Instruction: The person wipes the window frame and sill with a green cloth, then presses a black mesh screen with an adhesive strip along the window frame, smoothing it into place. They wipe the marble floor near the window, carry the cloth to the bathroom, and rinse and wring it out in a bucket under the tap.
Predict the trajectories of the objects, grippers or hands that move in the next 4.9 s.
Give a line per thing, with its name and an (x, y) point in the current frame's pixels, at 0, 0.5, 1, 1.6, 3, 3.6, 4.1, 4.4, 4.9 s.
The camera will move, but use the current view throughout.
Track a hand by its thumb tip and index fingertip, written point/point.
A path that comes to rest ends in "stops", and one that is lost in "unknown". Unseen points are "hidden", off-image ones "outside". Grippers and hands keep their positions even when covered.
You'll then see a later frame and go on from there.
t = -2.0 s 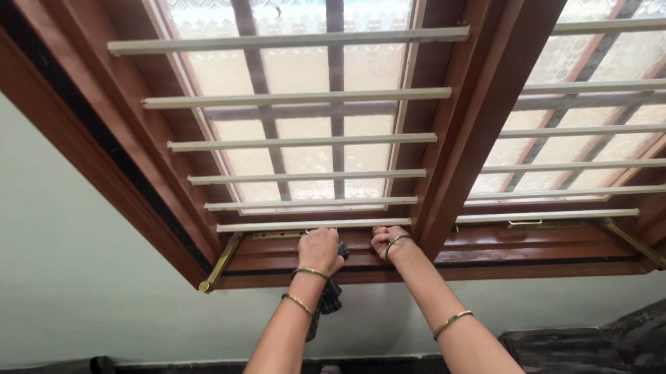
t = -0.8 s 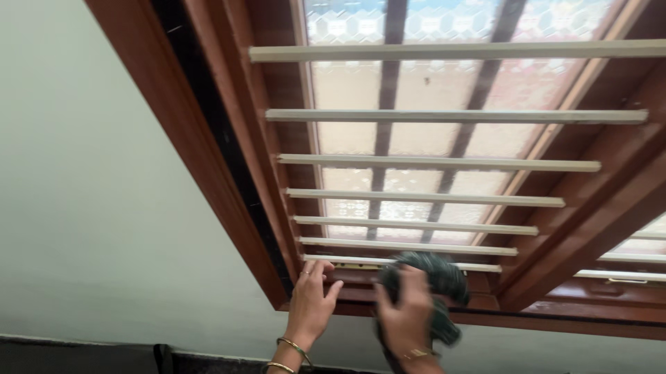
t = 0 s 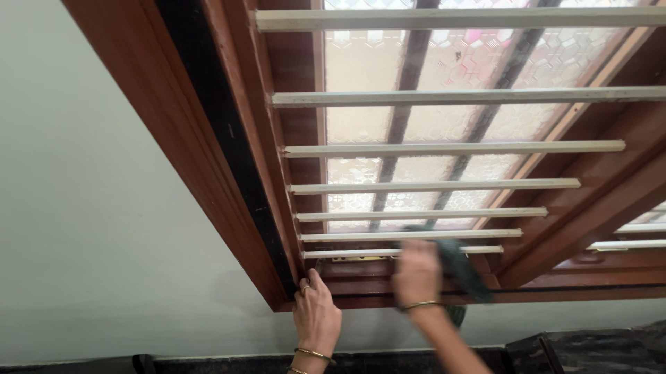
dark green checked cloth: (450, 265) (352, 276) (365, 277) (441, 274) outside (522, 305) outside hidden hidden
brass window stay arm: hidden (328, 314) (317, 286) (365, 270) (360, 273) stops
left hand: (320, 300)/(309, 274) (339, 321)/(330, 301) (327, 315)/(316, 302) (377, 310)/(366, 277) (435, 316)/(453, 301) (446, 287)/(466, 278) unknown
right hand: (409, 265)/(407, 250) (341, 314)/(320, 284) (339, 308)/(329, 278) (456, 301)/(447, 276) (582, 203)/outside (519, 301)/(549, 291) outside unknown

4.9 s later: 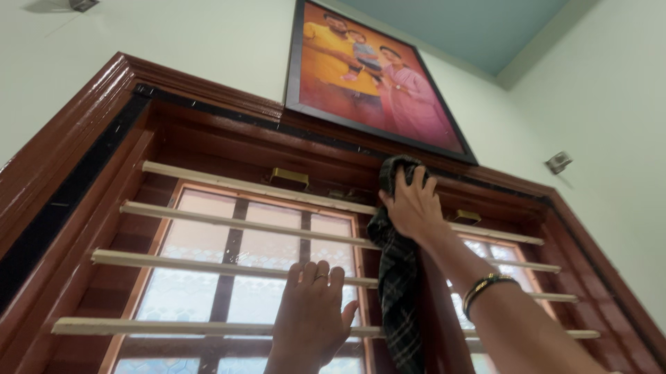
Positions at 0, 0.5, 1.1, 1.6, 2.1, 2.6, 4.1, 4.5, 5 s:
dark green checked cloth: (395, 249) outside hidden hidden hidden hidden hidden hidden hidden
left hand: (356, 306)/(332, 282) outside/(350, 311) unknown
right hand: (376, 193)/(399, 161) (425, 365)/(461, 346) unknown

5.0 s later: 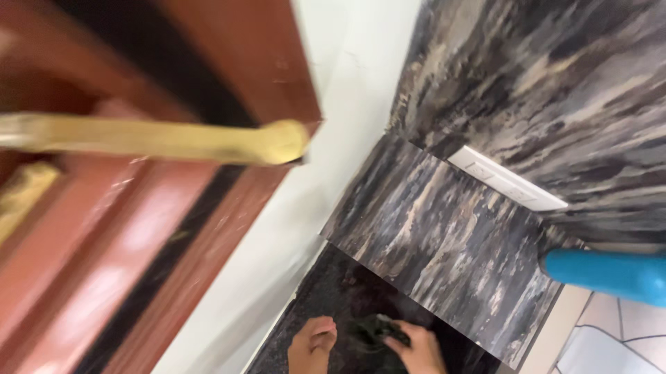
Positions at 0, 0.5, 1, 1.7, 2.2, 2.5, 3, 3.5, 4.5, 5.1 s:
dark green checked cloth: (377, 331) (370, 261) hidden hidden hidden hidden hidden hidden hidden hidden
left hand: (330, 332)/(329, 320) outside outside outside outside outside unknown
right hand: (385, 334)/(387, 319) (298, 311)/(301, 287) outside outside outside outside unknown

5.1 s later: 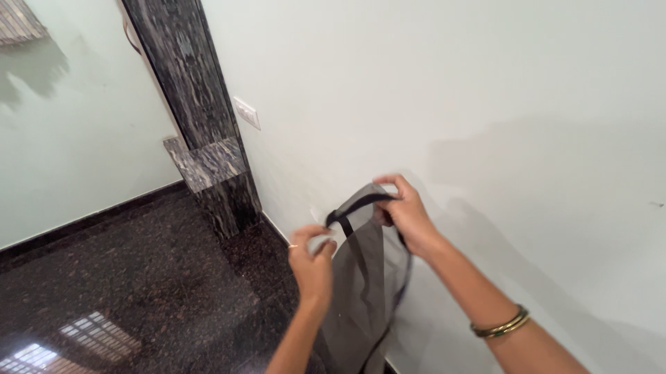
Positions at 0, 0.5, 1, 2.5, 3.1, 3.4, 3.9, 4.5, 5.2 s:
black-edged mesh screen: (364, 280) (416, 299) (402, 295) (474, 354) hidden hidden hidden hidden hidden
left hand: (340, 238)/(328, 225) (408, 207)/(409, 207) (312, 257)/(316, 232) (359, 239)/(363, 234) outside unknown
right hand: (376, 200)/(372, 183) (443, 210)/(444, 184) (459, 209)/(465, 210) outside unknown

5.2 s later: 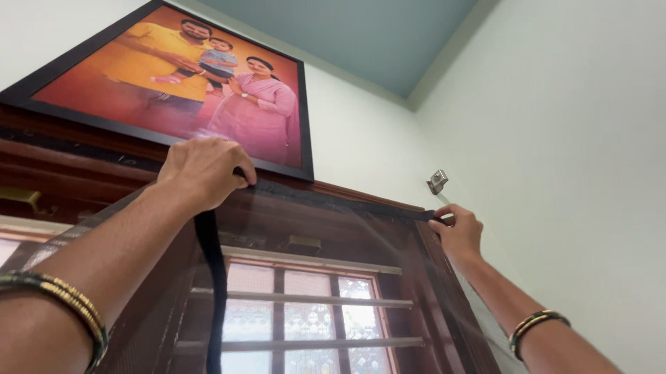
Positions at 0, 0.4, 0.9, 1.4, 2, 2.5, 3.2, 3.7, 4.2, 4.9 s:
black-edged mesh screen: (328, 286) (316, 278) (314, 280) (304, 281) (301, 281) (292, 278) (302, 275) (316, 271) (246, 260) (181, 244)
left hand: (241, 187)/(249, 183) (239, 190)/(244, 187) (245, 195)/(249, 191) (252, 188)/(258, 188) (278, 158)/(283, 162) (259, 183)/(264, 184) (262, 185)/(266, 181) (232, 189)/(240, 189) (124, 156)/(113, 141) (121, 129)/(161, 133)
right hand: (431, 223)/(434, 217) (415, 225)/(417, 218) (416, 225)/(416, 225) (406, 238)/(418, 229) (392, 210)/(395, 210) (390, 208)/(393, 207) (393, 235)/(381, 203) (280, 211)/(282, 186) (279, 211)/(282, 188) (285, 209)/(298, 194)

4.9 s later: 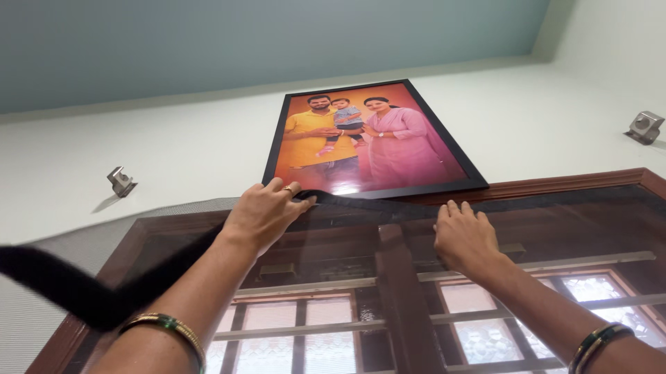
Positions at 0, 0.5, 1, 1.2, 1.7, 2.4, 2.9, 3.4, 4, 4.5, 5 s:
black-edged mesh screen: (359, 286) (354, 296) (340, 293) (333, 293) (329, 304) (321, 299) (319, 308) (289, 337) outside outside outside
left hand: (290, 206)/(314, 197) (308, 222)/(325, 211) (250, 217)/(271, 213) (257, 213)/(270, 213) (215, 219)/(224, 221) (189, 223)/(187, 223) (195, 230)/(165, 226) (158, 354)/(142, 360) outside outside unknown
right hand: (436, 226)/(443, 206) (380, 229)/(387, 206) (367, 224)/(387, 224) (346, 223)/(341, 207) (335, 241)/(316, 210) (326, 231)/(326, 208) (321, 228)/(321, 203) (187, 323)/(173, 295) (169, 336)/(180, 306) outside outside

